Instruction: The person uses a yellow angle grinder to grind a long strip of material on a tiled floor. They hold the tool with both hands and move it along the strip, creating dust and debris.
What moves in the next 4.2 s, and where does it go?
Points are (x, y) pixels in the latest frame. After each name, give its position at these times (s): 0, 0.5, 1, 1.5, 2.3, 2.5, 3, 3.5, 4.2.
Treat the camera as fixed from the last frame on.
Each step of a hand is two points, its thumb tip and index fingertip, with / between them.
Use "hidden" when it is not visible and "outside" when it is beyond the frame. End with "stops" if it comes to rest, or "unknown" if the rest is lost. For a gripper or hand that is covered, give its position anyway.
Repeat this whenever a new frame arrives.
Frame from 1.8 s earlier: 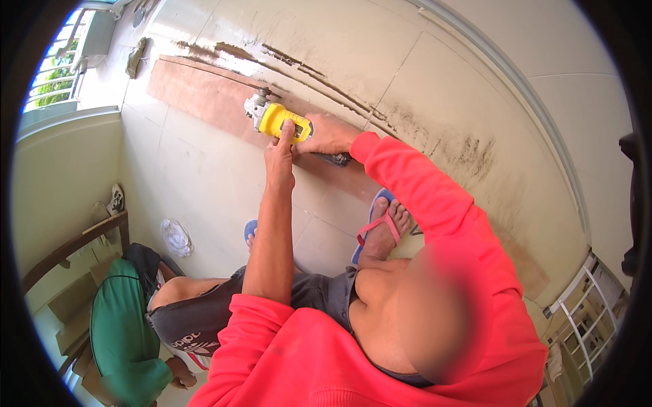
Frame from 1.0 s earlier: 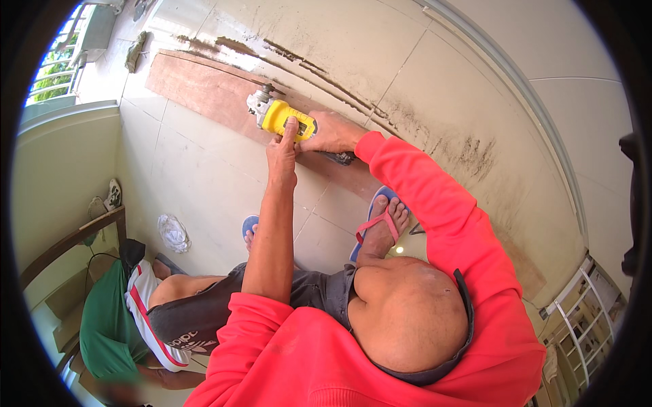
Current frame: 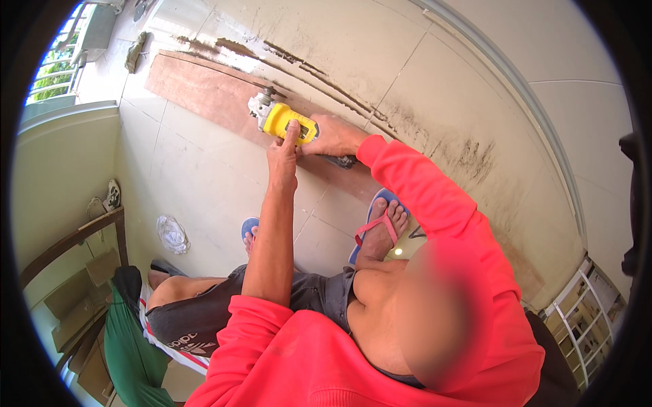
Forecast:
right hand: (300, 154)/(315, 136) (301, 154)/(316, 137) (301, 159)/(320, 128) (301, 158)/(316, 131) (306, 160)/(319, 127) (305, 158)/(317, 130) (311, 160)/(322, 132) stops

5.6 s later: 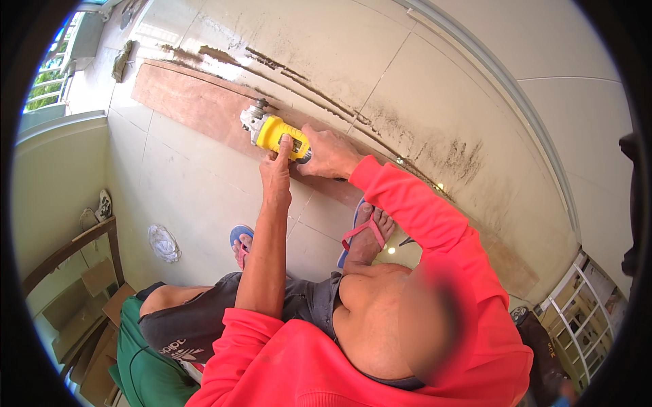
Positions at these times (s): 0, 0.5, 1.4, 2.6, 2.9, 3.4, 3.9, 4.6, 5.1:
yellow angle grinder: (274, 134) (276, 134) (278, 134) (282, 137) (282, 137) (283, 138) (283, 138) stops
left hand: (286, 136)/(288, 144) (288, 136)/(290, 144) (290, 137)/(292, 143) (294, 139)/(296, 145) (294, 138)/(296, 145) (295, 139)/(297, 146) (295, 140)/(297, 149) (296, 141)/(299, 150) (300, 143)/(301, 151)
right hand: (298, 168)/(309, 140) (301, 168)/(311, 140) (303, 169)/(314, 142) (308, 171)/(317, 143) (308, 172)/(317, 142) (312, 171)/(319, 143) (312, 172)/(318, 144) (311, 175)/(319, 145) (317, 176)/(323, 148)

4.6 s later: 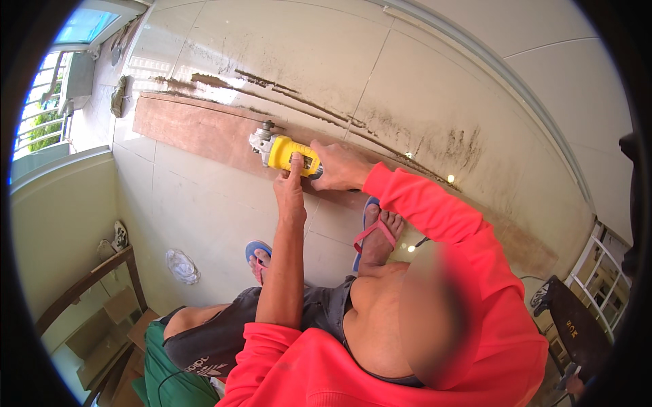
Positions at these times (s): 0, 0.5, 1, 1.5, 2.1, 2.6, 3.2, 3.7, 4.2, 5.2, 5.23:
left hand: (296, 153)/(301, 162) (300, 154)/(303, 163) (301, 154)/(303, 161) (301, 154)/(303, 161) (304, 156)/(307, 161) (305, 155)/(307, 162) (305, 156)/(308, 162) stops
right hand: (315, 184)/(319, 155) (321, 185)/(323, 157) (320, 185)/(323, 155) (320, 185)/(324, 155) (324, 187)/(327, 157) (324, 186)/(327, 157) (324, 187)/(327, 157) stops

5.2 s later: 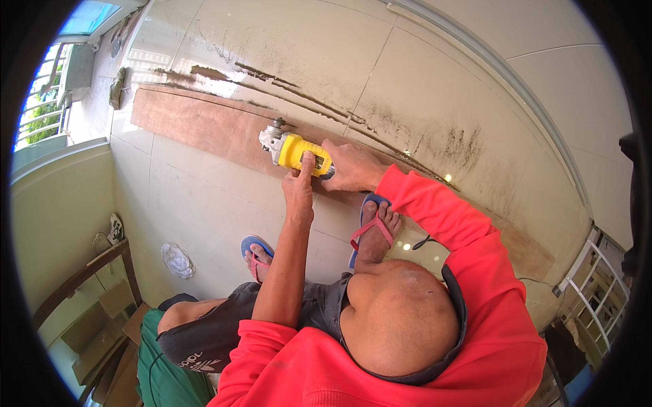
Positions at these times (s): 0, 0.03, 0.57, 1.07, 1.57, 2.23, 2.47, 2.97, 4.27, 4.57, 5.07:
yellow angle grinder: (295, 152) (295, 152) (298, 152) (298, 154) (298, 154) (300, 154) (299, 154) (302, 154) (304, 155) stops
left hand: (309, 152)/(311, 158) (309, 152)/(311, 158) (311, 152)/(313, 158) (311, 153)/(312, 159) (312, 153)/(313, 160) (313, 154)/(314, 160) (313, 154)/(314, 159) (315, 154)/(317, 161) (316, 156)/(318, 161) stops

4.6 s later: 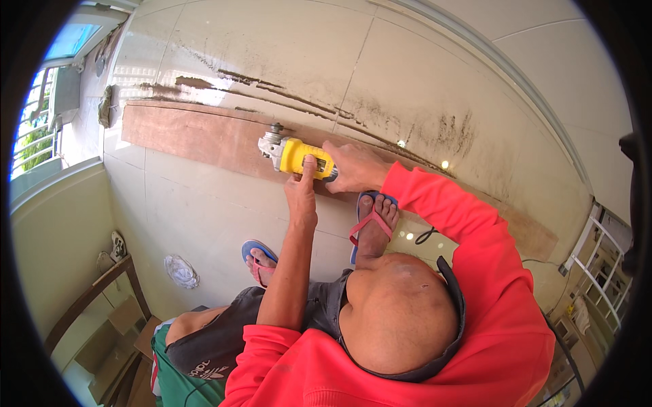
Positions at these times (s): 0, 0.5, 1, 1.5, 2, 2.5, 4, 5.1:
yellow angle grinder: (296, 156) (300, 157) (300, 157) (301, 157) (304, 158) (305, 158) (310, 159) (312, 160)
left hand: (309, 156)/(312, 161) (312, 157)/(315, 163) (312, 156)/(316, 164) (314, 157)/(316, 164) (316, 157)/(319, 163) (317, 157)/(319, 162) (323, 158)/(323, 164) (325, 160)/(326, 165)
right hand: (331, 186)/(333, 157) (334, 187)/(336, 157) (335, 188)/(336, 157) (336, 188)/(337, 157) (339, 190)/(339, 158) (340, 189)/(339, 157) (345, 189)/(346, 160) (348, 192)/(347, 161)

